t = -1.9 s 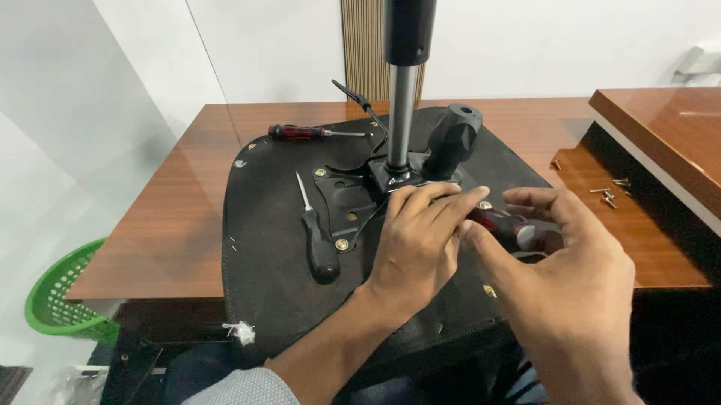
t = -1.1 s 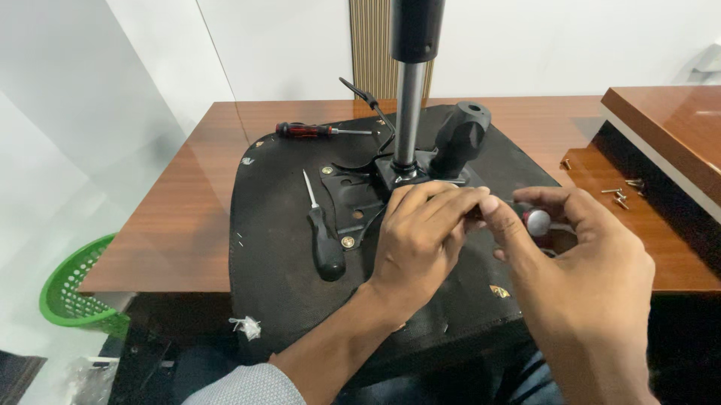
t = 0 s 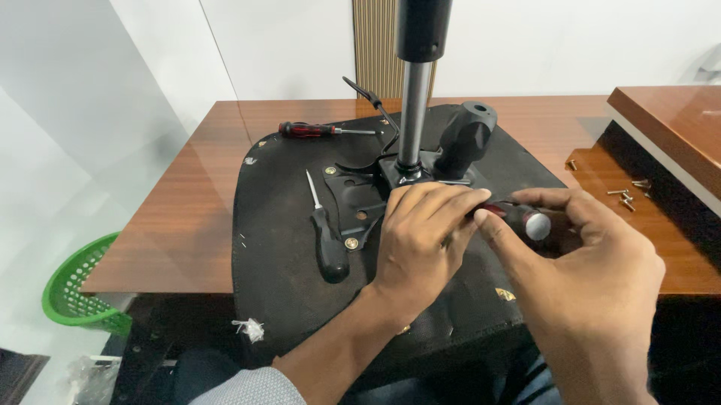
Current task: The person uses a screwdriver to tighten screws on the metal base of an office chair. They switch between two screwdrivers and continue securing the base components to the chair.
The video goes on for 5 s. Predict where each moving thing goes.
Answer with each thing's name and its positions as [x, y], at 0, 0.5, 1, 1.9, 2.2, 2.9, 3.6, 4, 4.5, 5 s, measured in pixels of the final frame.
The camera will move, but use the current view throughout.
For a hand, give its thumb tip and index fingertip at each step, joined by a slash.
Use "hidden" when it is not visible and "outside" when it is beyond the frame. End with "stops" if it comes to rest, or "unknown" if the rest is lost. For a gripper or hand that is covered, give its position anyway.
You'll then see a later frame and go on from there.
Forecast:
red and black screwdriver with silver cap: [504, 216] [496, 212] [490, 206] [485, 207] [485, 207] [494, 208] [489, 208] [496, 214] [494, 217] [502, 216]
left hand: [482, 218]/[485, 189] [482, 222]/[481, 186] [473, 221]/[480, 177] [466, 213]/[474, 167] [473, 217]/[466, 169] [469, 219]/[473, 188] [470, 216]/[478, 179] [471, 213]/[479, 184] [472, 217]/[480, 188] [476, 221]/[480, 190]
right hand: [497, 227]/[525, 216] [491, 223]/[522, 209] [487, 225]/[509, 204] [474, 224]/[506, 193] [483, 226]/[508, 210] [481, 226]/[507, 200] [485, 228]/[505, 195] [479, 229]/[505, 208] [477, 231]/[505, 205] [487, 224]/[522, 195]

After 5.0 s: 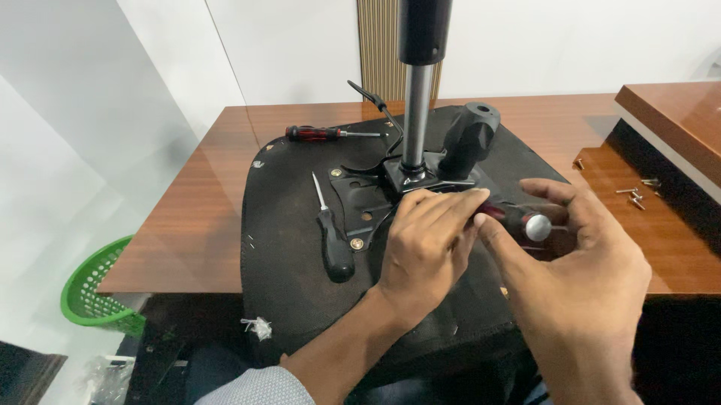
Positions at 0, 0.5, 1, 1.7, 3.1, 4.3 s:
red and black screwdriver with silver cap: [504, 216] [506, 216] [499, 220] [498, 220] [484, 225] [488, 214]
right hand: [489, 225]/[523, 195] [493, 230]/[515, 211] [481, 233]/[507, 213] [481, 235]/[500, 201] [465, 242]/[499, 218] [481, 232]/[498, 205]

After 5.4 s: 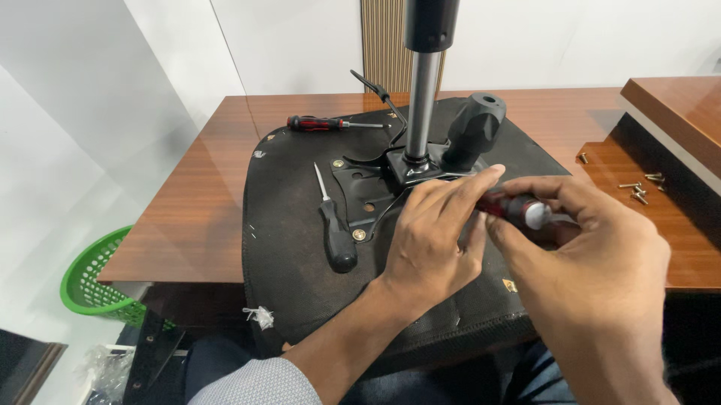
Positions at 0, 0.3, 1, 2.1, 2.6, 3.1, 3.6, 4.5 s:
left hand: [483, 216]/[493, 171] [482, 213]/[496, 183] [483, 211]/[501, 178] [481, 212]/[493, 174] [485, 214]/[483, 176] [482, 210]/[484, 180] [481, 204]/[479, 173] [473, 210]/[479, 164]
right hand: [490, 217]/[509, 197] [483, 228]/[512, 216] [501, 217]/[516, 194] [486, 222]/[515, 204] [480, 220]/[519, 208] [489, 215]/[518, 213] [490, 211]/[517, 203] [485, 216]/[512, 202]

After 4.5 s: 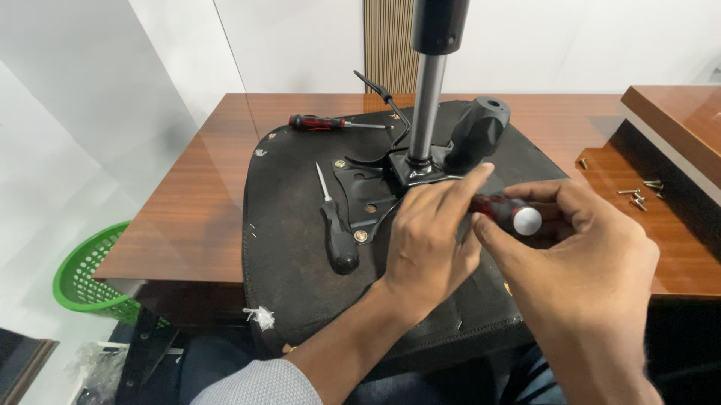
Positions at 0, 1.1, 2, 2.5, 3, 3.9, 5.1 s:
red and black screwdriver with silver cap: [496, 209] [512, 203] [512, 193] [511, 190] [514, 193] [514, 189] [508, 198]
left hand: [476, 214]/[483, 168] [494, 209]/[501, 178] [497, 205]/[502, 167] [496, 204]/[506, 164] [498, 207]/[505, 168] [496, 202]/[504, 169] [504, 208]/[500, 169]
right hand: [488, 220]/[515, 206] [499, 211]/[529, 207] [509, 209]/[533, 182] [512, 213]/[541, 178] [522, 204]/[549, 181] [535, 202]/[556, 191] [530, 201]/[554, 192]

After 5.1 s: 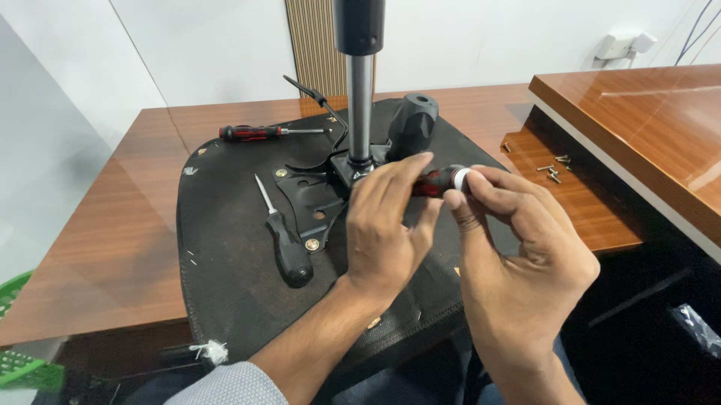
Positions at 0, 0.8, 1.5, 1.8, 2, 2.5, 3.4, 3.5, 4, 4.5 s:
red and black screwdriver with silver cap: [435, 183] [431, 183] [435, 181] [438, 180] [438, 180] [437, 185] [430, 171] [433, 171] [429, 171] [425, 171]
right hand: [452, 183]/[471, 172] [438, 187]/[459, 163] [443, 188]/[463, 161] [444, 187]/[469, 166] [440, 183]/[467, 162] [431, 188]/[471, 174] [434, 175]/[465, 161] [432, 180]/[468, 166] [433, 177]/[465, 159] [432, 181]/[466, 156]

